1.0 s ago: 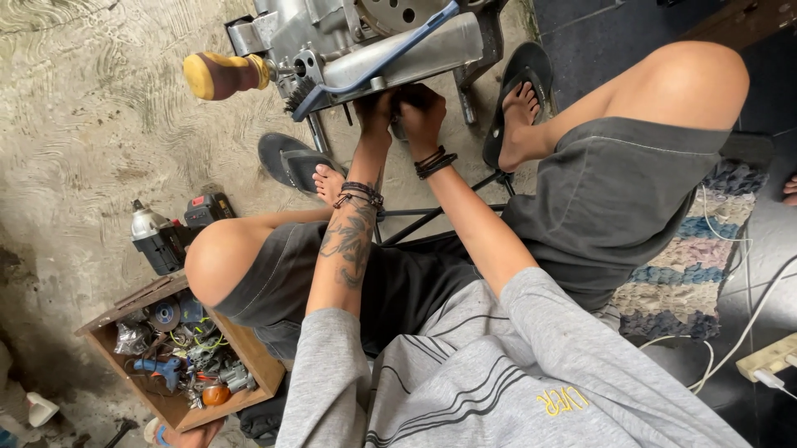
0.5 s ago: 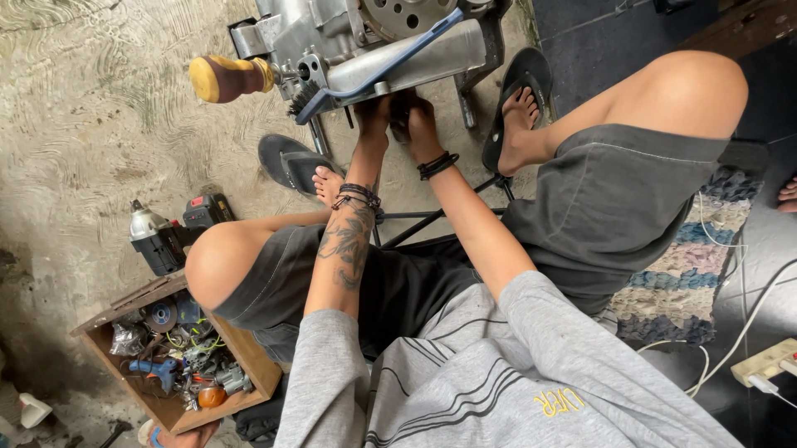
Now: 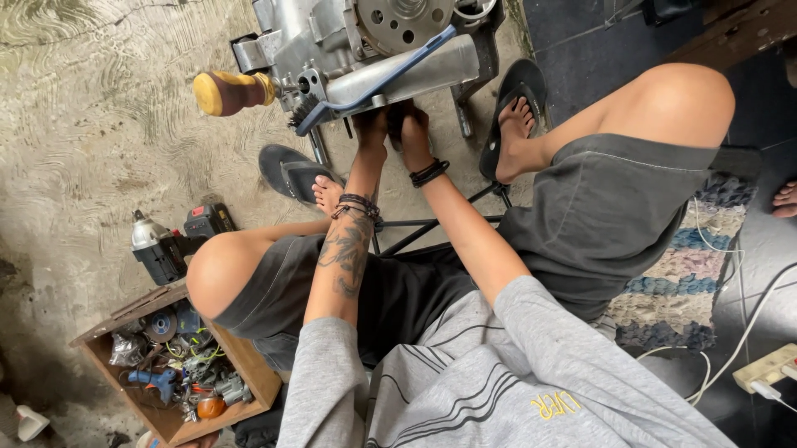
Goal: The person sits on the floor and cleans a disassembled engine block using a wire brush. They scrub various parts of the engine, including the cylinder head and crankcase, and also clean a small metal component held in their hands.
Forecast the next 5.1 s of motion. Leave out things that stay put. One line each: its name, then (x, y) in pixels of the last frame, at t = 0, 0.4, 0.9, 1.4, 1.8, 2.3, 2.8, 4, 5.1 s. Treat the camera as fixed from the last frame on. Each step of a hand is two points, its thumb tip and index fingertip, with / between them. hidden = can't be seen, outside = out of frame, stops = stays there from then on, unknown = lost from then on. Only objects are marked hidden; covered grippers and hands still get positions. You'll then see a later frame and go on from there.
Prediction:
left hand: (405, 97)/(370, 104) (401, 99)/(369, 109) (407, 103)/(381, 118) (401, 104)/(394, 117) (403, 109)/(401, 121) (398, 114)/(398, 129) (400, 114)/(400, 130) (396, 108)/(397, 124) (393, 109)/(393, 114)

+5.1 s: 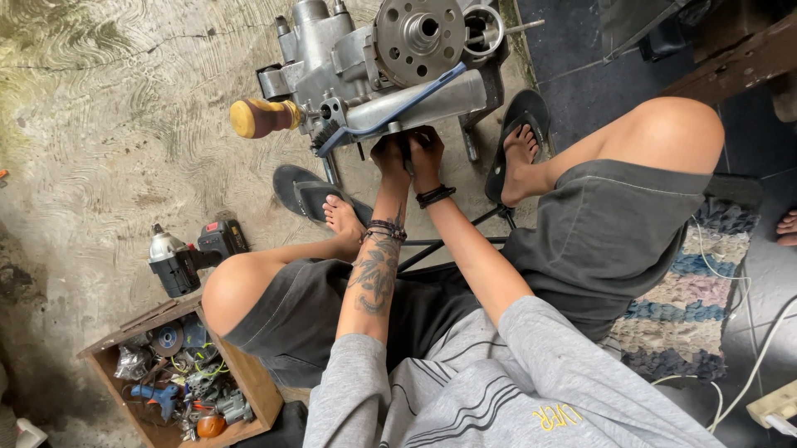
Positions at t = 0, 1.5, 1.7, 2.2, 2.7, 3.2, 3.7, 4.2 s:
small silver metal engine component: (408, 162) (414, 160) (418, 157) (420, 156) (413, 156) (419, 160) (415, 160) (402, 182)
left hand: (401, 135)/(400, 140) (404, 130)/(403, 130) (401, 129)/(406, 128) (414, 132)/(411, 136) (400, 128)/(394, 131) (415, 128)/(414, 140) (405, 125)/(410, 138) (390, 173)/(392, 170)
right hand: (414, 125)/(404, 130) (420, 126)/(414, 131) (424, 123)/(419, 127) (425, 119)/(423, 125) (420, 120)/(419, 128) (423, 122)/(419, 131) (439, 127)/(433, 136) (331, 157)/(327, 116)

